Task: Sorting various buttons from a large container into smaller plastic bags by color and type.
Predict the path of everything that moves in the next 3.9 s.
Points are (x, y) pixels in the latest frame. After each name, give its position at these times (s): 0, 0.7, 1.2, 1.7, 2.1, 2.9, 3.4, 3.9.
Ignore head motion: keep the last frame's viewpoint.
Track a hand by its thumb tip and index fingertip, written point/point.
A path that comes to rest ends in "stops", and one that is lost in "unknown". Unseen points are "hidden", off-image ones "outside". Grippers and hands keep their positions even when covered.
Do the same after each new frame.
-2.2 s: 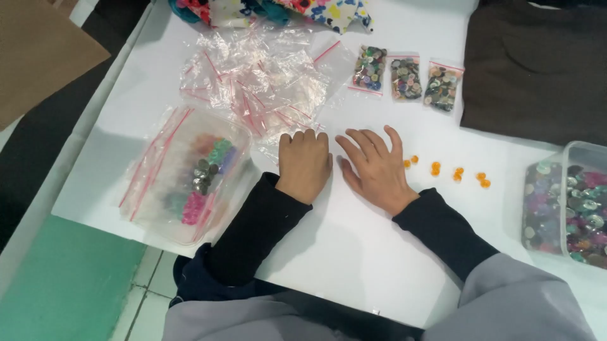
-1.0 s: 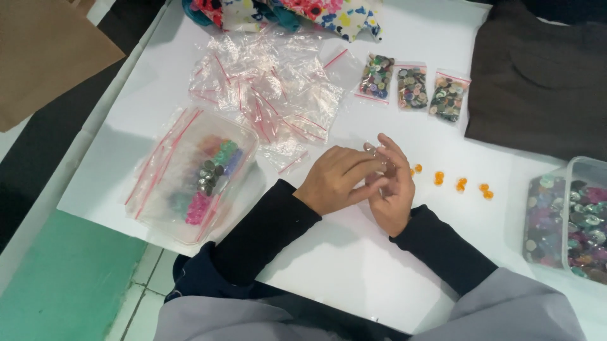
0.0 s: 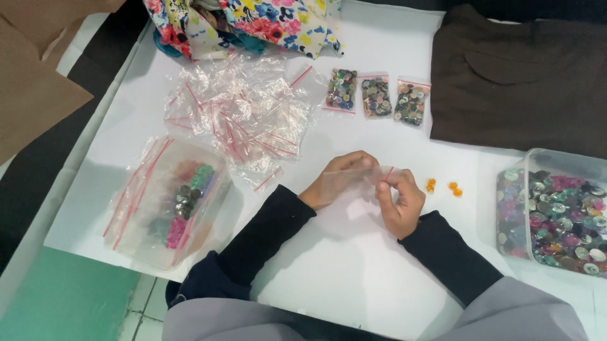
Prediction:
small clear zip bag with red seal: (358, 182) (357, 199) (345, 196) (346, 191) (344, 188) (351, 195) (344, 190) (354, 204)
left hand: (369, 159)/(377, 168) (366, 182)/(377, 180) (366, 184)/(383, 187) (361, 173)/(377, 186) (361, 171)/(377, 179) (360, 177)/(365, 180) (358, 176)/(371, 174) (369, 184)/(372, 182)
right hand: (382, 182)/(378, 189) (377, 183)/(373, 178) (373, 180)/(373, 179) (373, 177)/(373, 176) (375, 178)/(375, 178) (377, 183)/(376, 183) (379, 183)/(374, 184) (377, 179)/(372, 179)

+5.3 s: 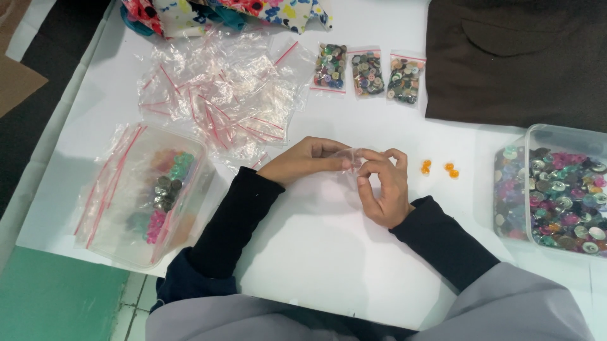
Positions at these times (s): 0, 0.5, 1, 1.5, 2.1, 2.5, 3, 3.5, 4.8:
small clear zip bag with red seal: (340, 178) (313, 137) (331, 160) (338, 171) (332, 156) (339, 161) (366, 195) (369, 189) (363, 176)
pair of orange buttons: hidden hidden (379, 148) (359, 162) (338, 176) (338, 180) (353, 211) (359, 206) hidden
pair of orange buttons: hidden hidden (376, 158) (376, 158) (376, 158) (389, 163) (406, 169) hidden hidden
left hand: (354, 163)/(363, 154) (309, 110)/(329, 122) (339, 138)/(360, 146) (351, 156)/(372, 160) (321, 127)/(352, 130) (333, 130)/(359, 139) (374, 173)/(389, 176) (371, 162)/(389, 166) (363, 147)/(379, 163)
right hand: (362, 175)/(361, 177) (348, 167)/(342, 160) (378, 151)/(381, 143) (367, 164)/(360, 152) (384, 153)/(376, 138) (382, 177)/(371, 170) (404, 174)/(408, 164) (410, 176)/(395, 160) (412, 186)/(404, 175)

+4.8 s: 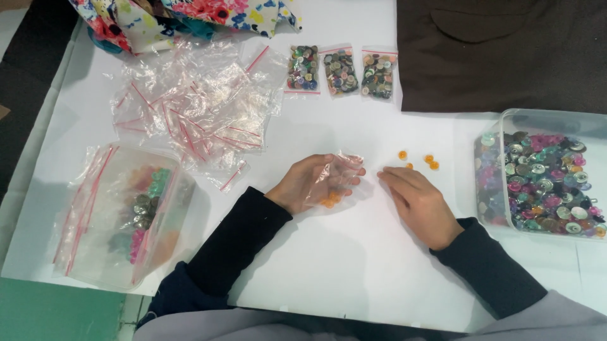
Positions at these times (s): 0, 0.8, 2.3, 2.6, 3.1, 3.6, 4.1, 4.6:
small clear zip bag with red seal: (336, 181) (353, 213) (353, 201) (356, 202) (354, 200) (341, 180) (366, 211) (368, 211)
pair of orange buttons: (405, 159) (405, 159) (393, 186) (383, 190) hidden hidden hidden hidden
pair of orange buttons: (432, 162) (432, 162) (432, 162) (432, 162) (432, 162) (413, 174) (392, 188) (372, 210)
left hand: (333, 152)/(352, 166) (363, 202)/(378, 193) (363, 184)/(376, 183) (364, 189)/(377, 186) (361, 182)/(376, 179) (339, 152)/(365, 161) (373, 190)/(387, 195) (375, 190)/(389, 193)
right hand: (389, 185)/(380, 175) (380, 198)/(374, 190) (389, 189)/(392, 178) (384, 196)/(387, 183) (384, 196)/(373, 177) (410, 170)/(392, 156) (393, 197)/(398, 178) (398, 195)/(381, 184)

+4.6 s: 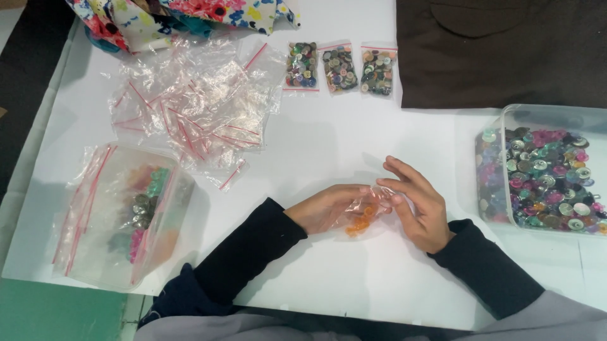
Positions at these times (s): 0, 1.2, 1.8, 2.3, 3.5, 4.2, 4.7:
small clear zip bag with red seal: (367, 210) (384, 169) (389, 174) (394, 173) (384, 175) (384, 176) (388, 180)
left hand: (373, 188)/(388, 191) (370, 185)/(374, 177) (377, 206)/(372, 186) (375, 199)/(374, 193) (371, 194)/(364, 193) (383, 209)/(377, 192) (382, 211)/(377, 188)
right hand: (396, 194)/(380, 182) (391, 181)/(386, 180) (380, 195)/(383, 181) (389, 195)/(392, 179) (388, 192)/(392, 163) (386, 196)/(387, 178) (380, 199)/(387, 188)

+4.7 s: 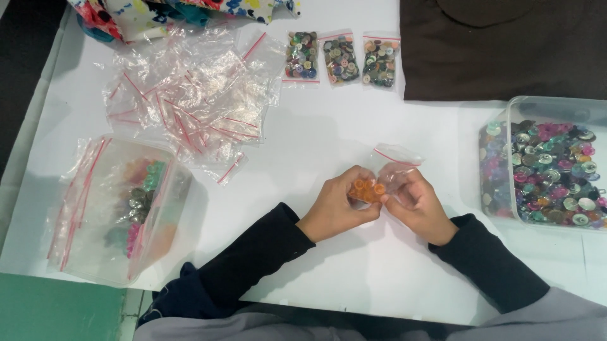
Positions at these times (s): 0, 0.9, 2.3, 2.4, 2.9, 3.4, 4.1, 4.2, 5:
small clear zip bag with red seal: (387, 176) (395, 171) (401, 173) (400, 173) (404, 182) (404, 179) (400, 169) stops
left hand: (381, 208)/(376, 184) (380, 196)/(377, 176) (379, 199)/(379, 178) (378, 199)/(380, 177) (382, 209)/(381, 184) (379, 202)/(381, 183) (381, 196)/(380, 183) stops
right hand: (379, 195)/(386, 184) (393, 189)/(404, 151) (389, 195)/(389, 167) (389, 193)/(387, 167) (391, 197)/(386, 189) (393, 196)/(392, 175) (392, 193)/(395, 173) (394, 186)/(394, 176) (383, 199)/(383, 182)

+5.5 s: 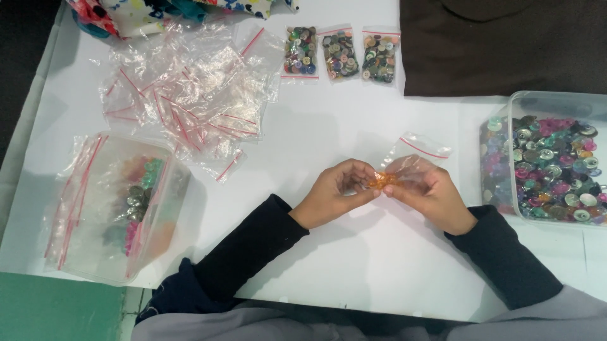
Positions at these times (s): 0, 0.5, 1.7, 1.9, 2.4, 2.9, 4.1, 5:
small clear zip bag with red seal: (406, 164) (398, 183) (394, 163) (386, 170) (382, 168) (389, 165) (401, 176) (407, 184)
left hand: (378, 193)/(376, 175) (367, 193)/(374, 172) (377, 193)/(375, 179) (378, 186)/(372, 179) (373, 180)/(363, 187) (377, 187)/(374, 178) (380, 198)/(382, 192) (381, 197)/(384, 189)
right hand: (381, 192)/(383, 173) (378, 195)/(381, 184) (395, 177)/(396, 157) (393, 184)/(398, 156) (392, 182)/(395, 159) (387, 186)/(386, 171) (374, 191)/(371, 187) (381, 192)/(377, 172)

